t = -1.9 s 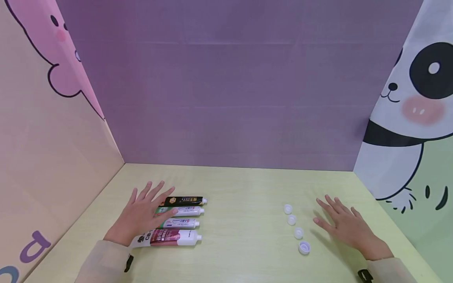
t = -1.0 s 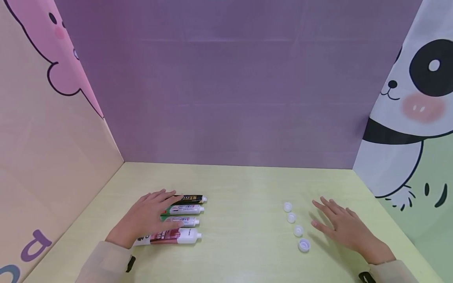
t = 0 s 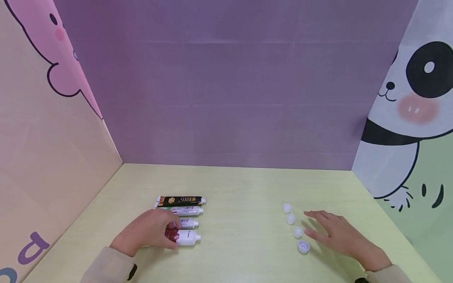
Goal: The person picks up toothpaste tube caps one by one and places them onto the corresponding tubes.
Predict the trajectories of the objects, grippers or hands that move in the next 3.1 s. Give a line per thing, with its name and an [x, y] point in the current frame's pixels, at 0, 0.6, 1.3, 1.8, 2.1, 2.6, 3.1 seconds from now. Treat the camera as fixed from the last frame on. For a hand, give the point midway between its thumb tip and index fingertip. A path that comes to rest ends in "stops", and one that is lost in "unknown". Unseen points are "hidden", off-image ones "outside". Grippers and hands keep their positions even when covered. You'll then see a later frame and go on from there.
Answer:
pink and white toothpaste tube: [168, 237] [168, 237] [169, 236] [173, 235] [175, 234] [179, 234] [185, 232]
left hand: [174, 237] [172, 237] [173, 237] [180, 234] [183, 234] [185, 234] [191, 233]
right hand: [297, 219] [293, 227] [291, 236] [290, 242] [290, 245] [290, 244] [287, 239]

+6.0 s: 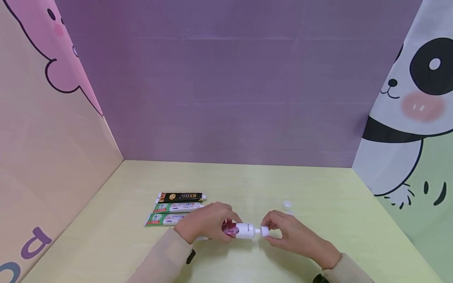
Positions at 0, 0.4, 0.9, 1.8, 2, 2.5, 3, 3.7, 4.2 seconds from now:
right hand: [257, 231] [256, 232] [254, 231] [251, 223] [251, 222] [253, 229] stops

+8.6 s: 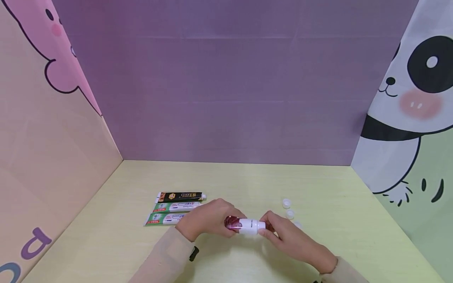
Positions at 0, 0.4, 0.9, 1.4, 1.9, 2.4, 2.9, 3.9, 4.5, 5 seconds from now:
pink and white toothpaste tube: [229, 223] [228, 223] [231, 220] [238, 220] [239, 225] [239, 233] [240, 238] stops
large white toothpaste cap: [261, 226] [262, 226] [264, 221] [271, 220] [273, 225] [273, 235] [274, 240] stops
left hand: [233, 226] [233, 225] [235, 221] [221, 219] [221, 223] [224, 234] [226, 239] [221, 231] [194, 214] [181, 220]
right hand: [252, 227] [253, 227] [255, 219] [263, 218] [262, 224] [262, 234] [263, 240] [264, 234] [273, 226] [280, 221]

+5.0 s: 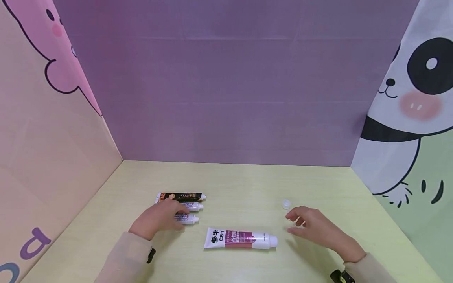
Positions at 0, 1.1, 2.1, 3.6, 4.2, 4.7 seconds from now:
green and white toothpaste tube: [178, 219] [177, 218] [190, 213] [223, 219] [232, 221] [235, 223]
small white toothpaste cap: [299, 228] [298, 228] [293, 223] [275, 223] [266, 222] [263, 224]
left hand: [181, 221] [181, 218] [193, 213] [225, 219] [235, 222] [238, 224]
right hand: [279, 222] [287, 227] [282, 220] [266, 222] [259, 223] [257, 224]

